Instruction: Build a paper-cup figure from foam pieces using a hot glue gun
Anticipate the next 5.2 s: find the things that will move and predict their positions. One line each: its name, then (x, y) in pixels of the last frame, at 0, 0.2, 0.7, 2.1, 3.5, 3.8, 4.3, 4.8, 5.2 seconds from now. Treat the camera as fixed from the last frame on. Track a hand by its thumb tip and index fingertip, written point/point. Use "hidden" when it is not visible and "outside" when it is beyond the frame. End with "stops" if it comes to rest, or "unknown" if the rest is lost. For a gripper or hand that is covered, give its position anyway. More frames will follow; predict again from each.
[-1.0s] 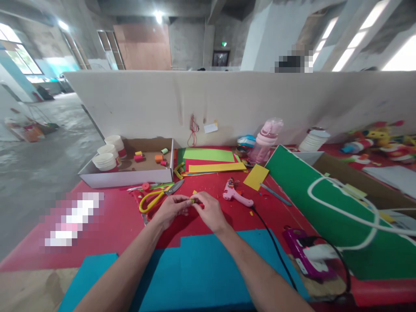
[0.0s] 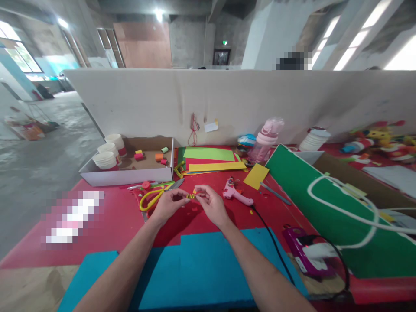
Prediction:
pink hot glue gun: (235, 194) (235, 194) (235, 194) (235, 194) (231, 190) (230, 187) (217, 196) (213, 201) (212, 202)
small yellow foam roll with dark stripes: (191, 197) (193, 198) (195, 197) (201, 177) (187, 201) (185, 200) (188, 199) stops
left hand: (190, 199)/(188, 197) (192, 201)/(192, 197) (191, 197)/(189, 195) (200, 179)/(199, 181) (191, 197)/(195, 198) (191, 198)/(190, 196) (193, 199)/(187, 197) stops
right hand: (196, 196)/(195, 189) (197, 192)/(193, 194) (193, 199)/(193, 195) (189, 210)/(190, 218) (241, 200)/(237, 191) (231, 194)/(231, 189) (212, 206)/(211, 202) (209, 211)/(208, 209) (208, 212)/(206, 208)

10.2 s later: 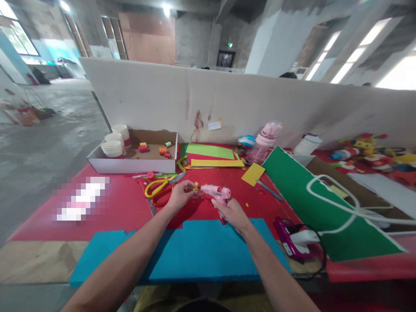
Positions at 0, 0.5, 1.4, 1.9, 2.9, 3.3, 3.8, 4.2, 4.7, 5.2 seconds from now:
pink hot glue gun: (217, 192) (220, 194) (227, 199) (223, 199) (239, 195) stops
small yellow foam roll with dark stripes: (196, 189) (195, 189) (195, 189) (194, 188) (191, 186) (197, 181) (188, 153) hidden hidden hidden
small orange-yellow foam scrap: (196, 184) (196, 184) (196, 184) (196, 184) (196, 184) hidden hidden hidden (197, 183) (168, 233)
left hand: (200, 192)/(195, 189) (200, 192)/(194, 188) (200, 194)/(195, 188) (199, 190)/(193, 187) (195, 186)/(190, 185) (198, 183)/(198, 179) (187, 156)/(190, 155) (199, 185)/(203, 186) (197, 183)/(196, 187) (168, 235)/(164, 241)

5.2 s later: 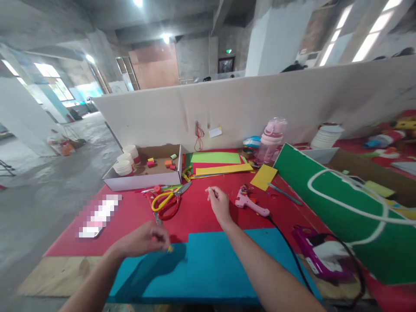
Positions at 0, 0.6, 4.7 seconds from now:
left hand: (169, 250)/(167, 257) (186, 193)/(184, 198) (124, 150)/(123, 151)
right hand: (210, 188)/(206, 193) (208, 188)/(205, 191) (200, 190)/(197, 191)

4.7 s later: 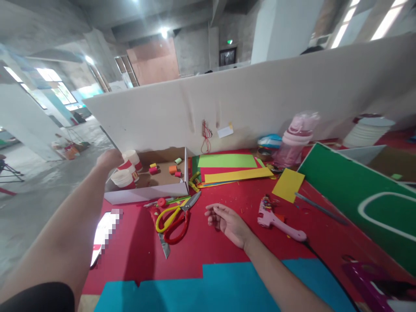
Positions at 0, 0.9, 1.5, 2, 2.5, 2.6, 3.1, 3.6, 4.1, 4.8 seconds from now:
red and white paper cup: hidden (223, 203) (227, 212) (209, 204) (208, 201) (214, 205) (229, 205) (229, 206) (230, 204) (228, 207)
left hand: (122, 158)/(119, 159) (213, 205)/(212, 207) (229, 229)/(216, 196) (217, 215)/(210, 199) (200, 199)/(210, 198) (205, 202)/(214, 203) (216, 212)/(219, 209) (219, 216)/(221, 215) (218, 213)/(218, 214) (220, 218)/(219, 220)
right hand: (214, 208)/(209, 208) (223, 210)/(230, 183) (231, 198)/(223, 199) (217, 210)/(212, 212) unknown

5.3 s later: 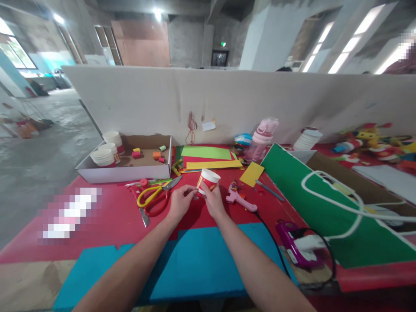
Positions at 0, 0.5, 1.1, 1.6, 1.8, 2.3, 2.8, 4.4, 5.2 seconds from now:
left hand: (197, 190)/(197, 190) (197, 195)/(197, 196) (198, 190)/(196, 195) (199, 191)/(197, 197) (198, 191)/(195, 199) (197, 192)/(192, 200) (198, 192)/(195, 201) outside (175, 222)/(159, 233)
right hand: (202, 182)/(208, 176) (199, 185)/(206, 177) (197, 184)/(207, 176) (196, 186)/(207, 174) (194, 187)/(206, 174) (195, 186)/(205, 175) (201, 182)/(203, 179) (202, 183)/(199, 184) (206, 182)/(213, 177)

